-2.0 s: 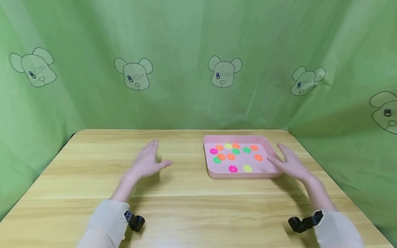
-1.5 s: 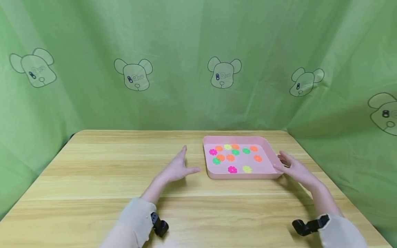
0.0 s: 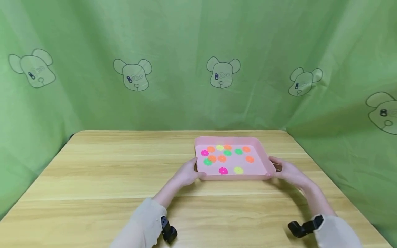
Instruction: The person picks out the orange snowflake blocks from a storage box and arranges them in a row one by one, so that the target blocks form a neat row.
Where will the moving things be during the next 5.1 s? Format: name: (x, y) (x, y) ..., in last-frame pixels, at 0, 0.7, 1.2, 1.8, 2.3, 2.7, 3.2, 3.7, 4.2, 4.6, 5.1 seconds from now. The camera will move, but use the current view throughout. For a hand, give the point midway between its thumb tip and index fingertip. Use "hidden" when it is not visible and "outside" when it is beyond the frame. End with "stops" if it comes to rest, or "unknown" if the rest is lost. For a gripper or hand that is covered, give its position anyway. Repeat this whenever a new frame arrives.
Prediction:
pink plastic tray: (233, 158) (213, 163) (201, 168) (192, 173) stops
orange snowflake block: (228, 147) (228, 147) (228, 147) (228, 147) (228, 147) (228, 147) (228, 147) (228, 147) (228, 147) (187, 158) (189, 159)
left hand: (211, 164) (191, 170) (178, 176) (165, 181) (164, 178) stops
right hand: (276, 164) (258, 168) (247, 173) (241, 179) (242, 174) (237, 157) (218, 153) (211, 153) (201, 154) (199, 156) (199, 157)

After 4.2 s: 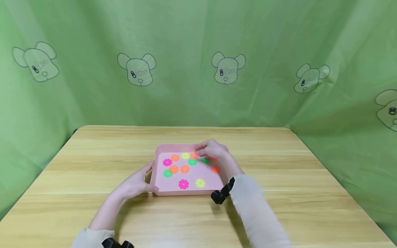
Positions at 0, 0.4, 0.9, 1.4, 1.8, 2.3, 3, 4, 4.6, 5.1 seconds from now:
orange snowflake block: (194, 156) (193, 155) (194, 156) (196, 157) (196, 158) (196, 157) (195, 157) (198, 153) (207, 145) (233, 146)
right hand: (205, 151) (203, 153) (202, 153) (204, 156) (205, 158) (206, 157) (205, 158) (207, 152) (217, 144) (242, 145)

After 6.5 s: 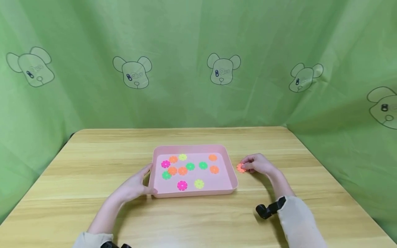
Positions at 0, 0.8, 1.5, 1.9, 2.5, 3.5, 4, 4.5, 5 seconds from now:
orange snowflake block: (182, 171) (182, 171) (182, 171) (182, 171) (182, 171) (182, 170) (183, 168) (183, 166) (186, 162)
right hand: (250, 165) (251, 162) (237, 143) (214, 140) (195, 156) (192, 170) (194, 167) (194, 163) (197, 159)

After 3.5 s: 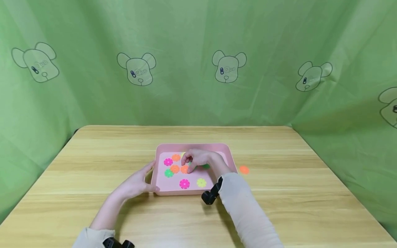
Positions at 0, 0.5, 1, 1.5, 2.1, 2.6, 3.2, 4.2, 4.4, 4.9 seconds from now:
orange snowflake block: (185, 169) (186, 167) (186, 165) (189, 161) (199, 151) (217, 148) (244, 153) (255, 166) stops
right hand: (195, 168) (197, 166) (197, 162) (200, 158) (211, 150) (229, 147) (255, 152) (265, 164) stops

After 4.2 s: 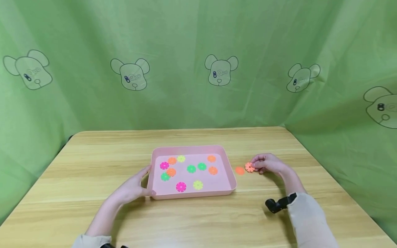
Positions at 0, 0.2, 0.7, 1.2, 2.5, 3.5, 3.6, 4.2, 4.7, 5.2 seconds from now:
right hand: (259, 164) (260, 165) (259, 165) (259, 166) (255, 151) (207, 143) (203, 144) (188, 151) (183, 154) (183, 156)

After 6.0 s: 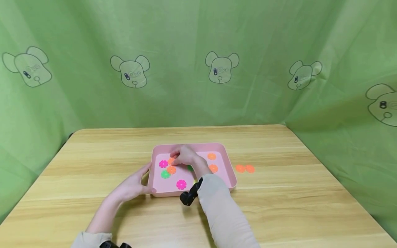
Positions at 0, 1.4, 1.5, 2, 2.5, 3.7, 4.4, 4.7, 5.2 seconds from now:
orange snowflake block: (172, 161) (176, 155) (177, 154) (182, 150) (195, 144) (249, 149) (262, 164) (261, 167) (261, 168)
right hand: (181, 159) (184, 155) (185, 154) (191, 150) (204, 143) (257, 148) (270, 161) (269, 164) (268, 165)

